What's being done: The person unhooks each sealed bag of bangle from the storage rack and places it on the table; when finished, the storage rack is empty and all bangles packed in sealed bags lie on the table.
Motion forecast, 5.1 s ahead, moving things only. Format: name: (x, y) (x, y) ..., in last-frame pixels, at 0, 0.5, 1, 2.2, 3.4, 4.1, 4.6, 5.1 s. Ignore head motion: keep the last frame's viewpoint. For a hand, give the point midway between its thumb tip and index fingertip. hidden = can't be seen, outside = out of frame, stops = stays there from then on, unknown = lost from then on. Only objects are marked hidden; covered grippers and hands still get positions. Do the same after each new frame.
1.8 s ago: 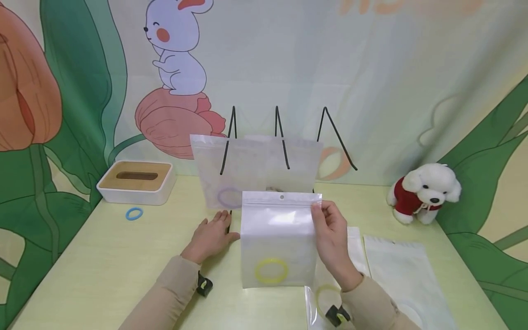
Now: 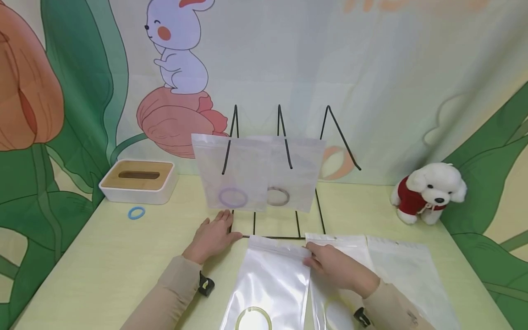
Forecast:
right hand: (303, 253) (299, 237) (298, 240) (301, 235) (313, 218) stops

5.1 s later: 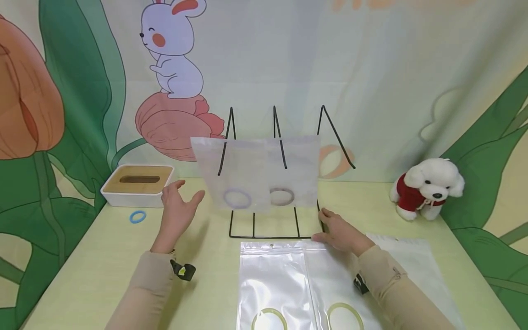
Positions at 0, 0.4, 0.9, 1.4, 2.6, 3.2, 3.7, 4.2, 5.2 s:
sealed bag with purple bangle: (233, 174) (233, 174) (233, 174) (227, 176) (226, 181) (222, 186) (221, 195) (219, 203) (206, 217)
left hand: (200, 185) (197, 160) (201, 151) (204, 152) (203, 153) (200, 156) (197, 163) (194, 170) (178, 181)

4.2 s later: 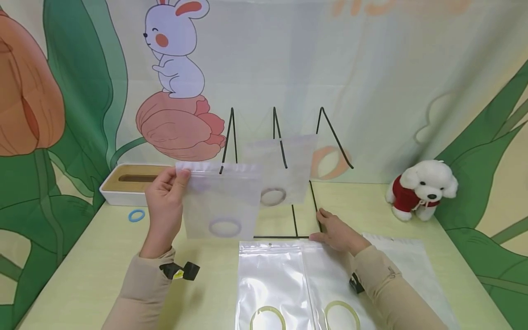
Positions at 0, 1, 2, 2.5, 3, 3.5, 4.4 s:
sealed bag with purple bangle: (220, 202) (208, 215) (186, 235) (187, 235) (190, 250) (194, 278) (199, 287)
left hand: (195, 169) (180, 180) (161, 194) (161, 191) (168, 199) (183, 227) (184, 236)

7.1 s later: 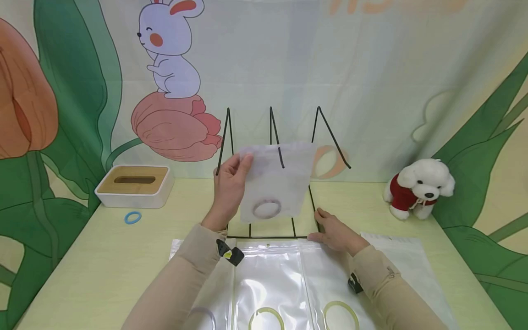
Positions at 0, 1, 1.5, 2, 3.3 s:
sealed bag with dark brown bangle: (275, 182) (278, 199) (278, 203) (249, 231) (89, 277)
left hand: (255, 157) (253, 169) (252, 174) (222, 191) (63, 237)

